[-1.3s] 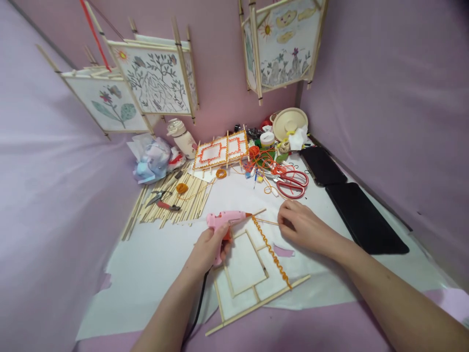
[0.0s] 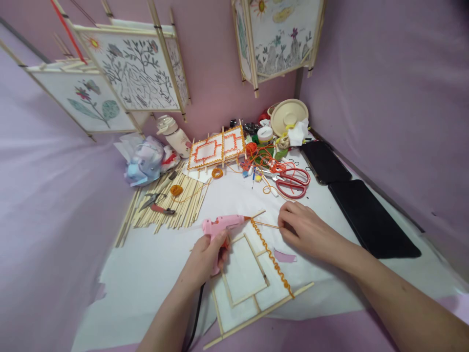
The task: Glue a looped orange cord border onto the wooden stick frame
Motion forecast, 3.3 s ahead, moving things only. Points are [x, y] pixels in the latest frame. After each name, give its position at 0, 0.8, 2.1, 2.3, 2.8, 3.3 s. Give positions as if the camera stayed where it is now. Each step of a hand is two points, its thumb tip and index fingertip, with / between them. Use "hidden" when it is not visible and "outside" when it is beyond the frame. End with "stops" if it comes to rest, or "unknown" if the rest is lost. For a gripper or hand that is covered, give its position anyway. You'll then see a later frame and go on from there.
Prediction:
pink hot glue gun: [221, 228] [221, 228] [159, 258] [146, 277] [158, 274] [147, 290]
orange cord: [267, 225] [267, 225] [263, 222] [253, 214] [253, 208] [252, 205]
left hand: [228, 230]/[228, 251] [227, 230]/[227, 252] [168, 262]/[166, 274] [156, 277]/[151, 289] [170, 286]/[155, 280] [254, 279]/[250, 253]
right hand: [285, 226]/[284, 231] [285, 226]/[284, 231] [278, 221]/[277, 225] [265, 210]/[265, 213] [262, 196]/[261, 198] [266, 191]/[263, 187]

